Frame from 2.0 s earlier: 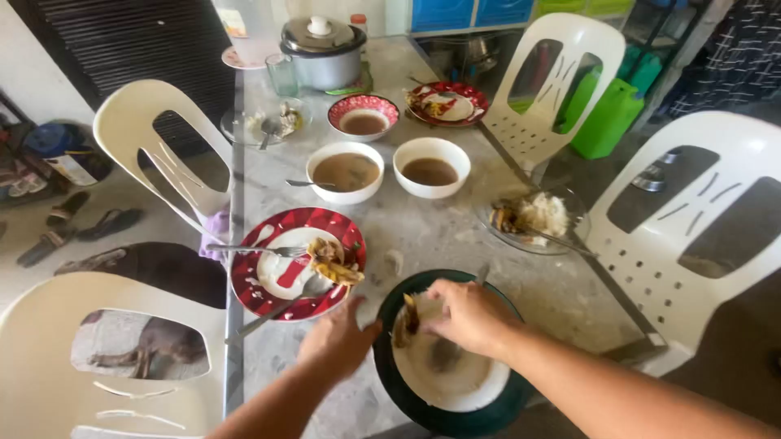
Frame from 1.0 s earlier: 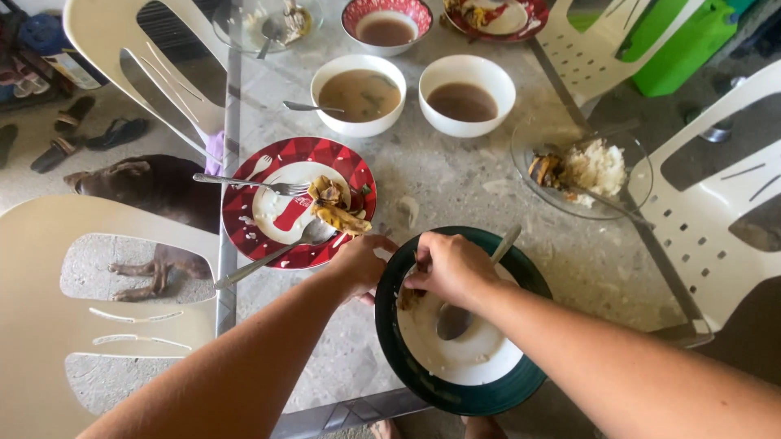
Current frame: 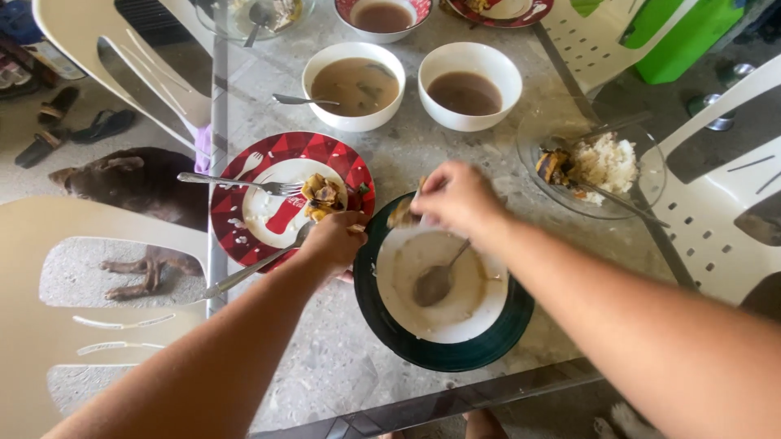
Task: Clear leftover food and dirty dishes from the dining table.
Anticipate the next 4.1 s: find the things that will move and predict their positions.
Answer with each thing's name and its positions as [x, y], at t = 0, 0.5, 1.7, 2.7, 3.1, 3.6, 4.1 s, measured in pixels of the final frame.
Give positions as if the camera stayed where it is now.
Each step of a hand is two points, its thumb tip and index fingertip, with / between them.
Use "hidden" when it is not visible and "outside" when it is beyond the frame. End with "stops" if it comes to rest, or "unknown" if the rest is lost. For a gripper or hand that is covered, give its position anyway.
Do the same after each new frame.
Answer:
red Coca-Cola plate: [290, 199] [290, 199] [292, 209] [304, 206] [342, 218] [395, 246] [371, 264]
metal spoon: [266, 259] [266, 259] [266, 259] [266, 259] [266, 259] [266, 259] [411, 202]
small brown food scrap: [404, 213] [409, 180] [468, 162] stops
yellow banana peel: [325, 198] [341, 220] [432, 172] stops
left hand: [365, 239]/[372, 223] [331, 224]/[338, 180] [220, 233]/[228, 232] [243, 259]/[251, 248] [294, 289]/[295, 270] [365, 325]/[355, 305] [337, 343]/[325, 309]
right hand: [415, 205]/[425, 192] [420, 168]/[432, 160] [405, 192]/[408, 184] [306, 271]/[310, 278] [351, 296]/[356, 303] [424, 343]/[425, 342] [437, 281]/[439, 278]

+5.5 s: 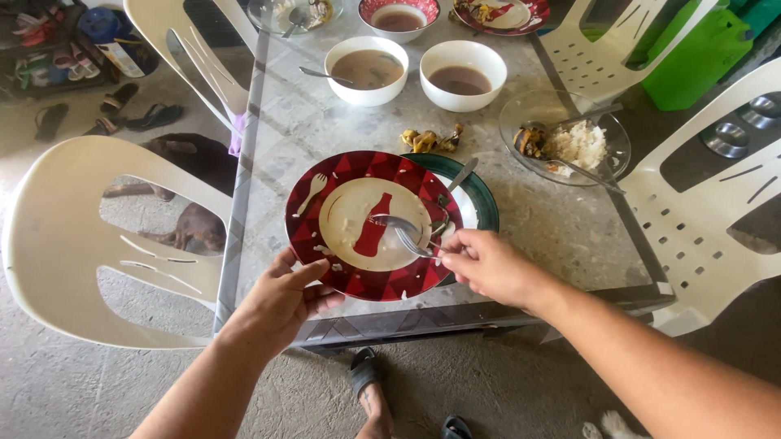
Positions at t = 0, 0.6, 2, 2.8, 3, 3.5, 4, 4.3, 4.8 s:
green-rimmed plate: [466, 198] [466, 198] [427, 211] [331, 191] [332, 194] [325, 187] stops
red Coca-Cola plate: [372, 226] [357, 202] [286, 201] hidden hidden hidden hidden hidden [318, 183]
metal fork: [421, 246] [448, 154] [518, 180] [413, 161] [407, 157] [349, 187] [367, 192] stops
metal spoon: [409, 232] [436, 131] [498, 156] [410, 142] [403, 144] [334, 183] [350, 206] stops
left hand: [321, 263]/[322, 246] [300, 232]/[301, 218] [241, 237]/[246, 230] [288, 254]/[304, 256] [284, 245]/[300, 253] [270, 151]/[275, 164] [292, 113]/[295, 122] [272, 75]/[275, 84] [205, 97]/[204, 97]
right hand: [444, 254]/[444, 261] [437, 185]/[453, 185] [496, 195]/[499, 201] [398, 179]/[405, 185] [397, 181]/[405, 192] [359, 193]/[360, 182] [351, 177]/[359, 175] [290, 90]/[299, 70] [210, 99]/[235, 72]

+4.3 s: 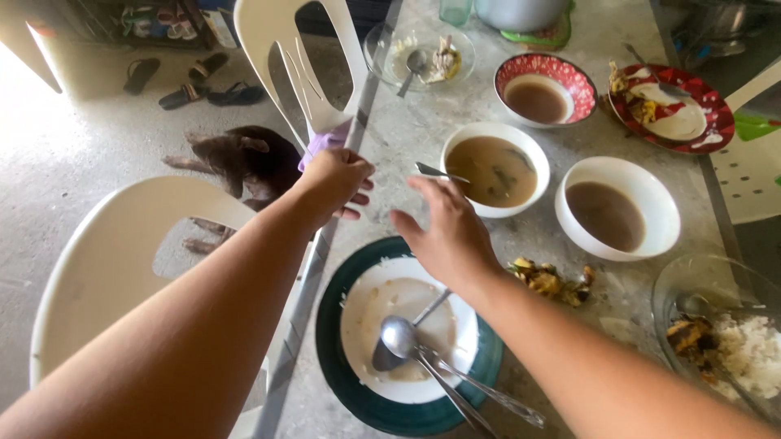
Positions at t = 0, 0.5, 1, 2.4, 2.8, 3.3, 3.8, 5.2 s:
clear glass plate: [419, 59] [419, 59] [419, 59] [419, 59] [419, 59] [392, 57] [336, 117] outside
metal spoon: [412, 69] [412, 69] [412, 69] [412, 69] [412, 69] [392, 81] [351, 138] outside
left hand: [373, 169]/[372, 175] [286, 173]/[285, 167] [212, 141]/[220, 144] [343, 91]/[354, 105] [387, 94]/[382, 111] [366, 68]/[379, 66] [291, 125]/[320, 114] outside
right hand: [394, 215]/[411, 185] [292, 187]/[329, 158] [197, 158]/[244, 138] [304, 68]/[342, 79] [351, 51]/[382, 67] [347, 75]/[373, 92] [299, 143]/[325, 155] outside

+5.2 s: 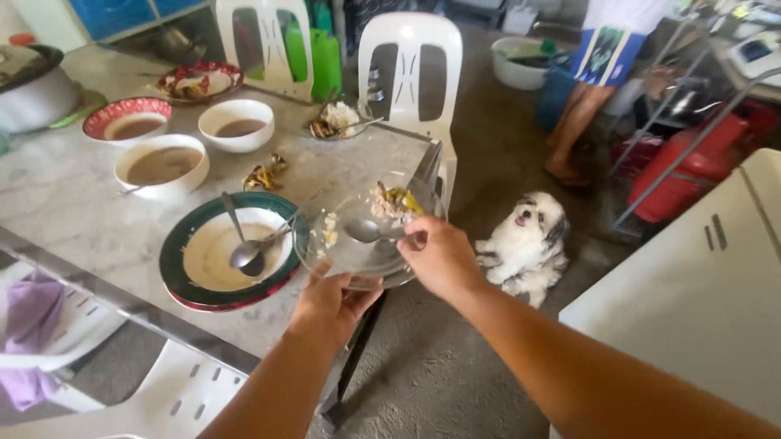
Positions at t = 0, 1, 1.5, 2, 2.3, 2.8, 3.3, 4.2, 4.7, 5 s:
clear glass plate: [364, 232] [359, 176] [355, 188] [355, 173] stops
metal spoon: [376, 234] [364, 184] [358, 188] [353, 181] [365, 168] stops
yellow-green peel strip: [404, 200] [404, 200] [404, 200] [404, 200] [404, 200] [404, 200] [349, 183] [297, 140] [284, 169] [284, 169]
left hand: [345, 282]/[330, 266] [363, 215]/[338, 221] [373, 224]/[349, 237] [353, 203]/[342, 214] [347, 175]/[360, 186] [293, 167]/[301, 178] [311, 157]/[313, 165] [323, 176]/[320, 183] [307, 172]/[305, 178] [303, 172]/[302, 178]
right hand: [401, 246]/[410, 236] [390, 174]/[392, 176] [381, 167]/[379, 170] [352, 162]/[351, 162] [314, 156]/[316, 159] [296, 146]/[302, 148] [338, 155]/[332, 151] [305, 111]/[304, 111] [302, 136]/[299, 131] [337, 125]/[336, 119]

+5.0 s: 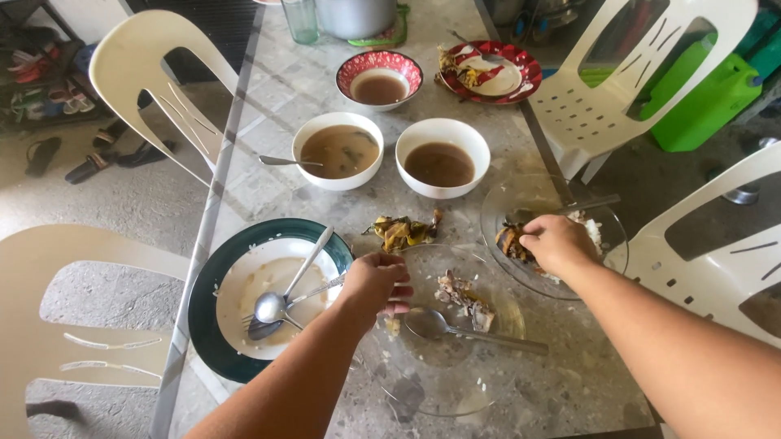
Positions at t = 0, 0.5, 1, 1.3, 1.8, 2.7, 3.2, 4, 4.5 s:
clear glass plate: [442, 329] [442, 329] [442, 329] [442, 329] [442, 329] [435, 316] [498, 266] [523, 240] [524, 239]
metal spoon: [467, 333] [467, 333] [467, 333] [467, 333] [456, 331] [450, 318] [502, 276] [550, 250] [509, 220]
blackened banana peel: [514, 240] [484, 214] [366, 218] stops
left hand: [403, 267]/[404, 266] [409, 257]/[410, 254] [397, 285]/[396, 287] [401, 284]/[393, 294] [378, 339]/[367, 347] [397, 365]/[378, 337] [448, 288]/[434, 262] [473, 225]/[465, 225] [481, 230]/[474, 225]
right hand: [524, 241]/[533, 232] [506, 217]/[505, 213] [483, 236]/[484, 238] [488, 301]/[502, 295] [499, 348]/[512, 328] [515, 351]/[519, 349] [555, 299]/[548, 289] [594, 274]/[579, 272] [578, 253]/[547, 244]

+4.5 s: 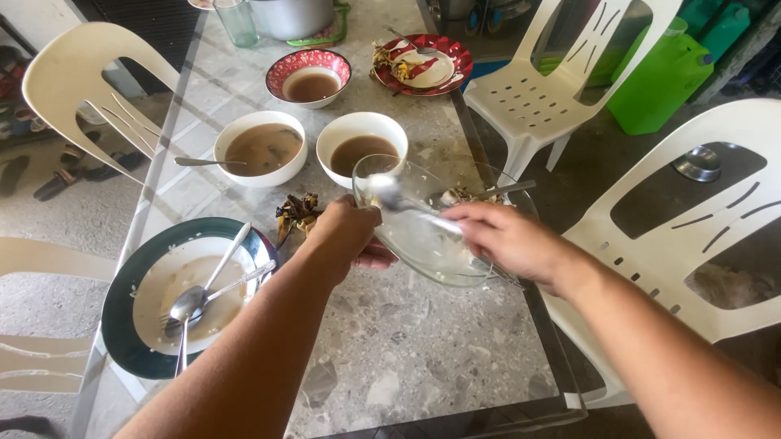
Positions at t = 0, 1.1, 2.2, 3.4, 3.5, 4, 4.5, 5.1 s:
clear glass plate: [423, 222] [418, 227] [403, 220] [409, 228] [409, 228] [386, 252] [357, 317] [362, 311]
metal spoon: [411, 205] [470, 222] [458, 255] [475, 244] [480, 221] [471, 237] [397, 292] [405, 298]
left hand: [376, 215]/[378, 211] [366, 214]/[376, 212] [360, 212]/[365, 207] [360, 222]/[368, 213] [358, 223]/[366, 215] [323, 276]/[328, 253] [294, 356]/[293, 332] [314, 357]/[308, 337]
right hand: [470, 231]/[448, 225] [507, 237]/[499, 228] [498, 267]/[485, 265] [494, 252]/[488, 253] [512, 245]/[505, 246] [499, 247]/[494, 239] [434, 308]/[430, 297] [439, 316]/[434, 301]

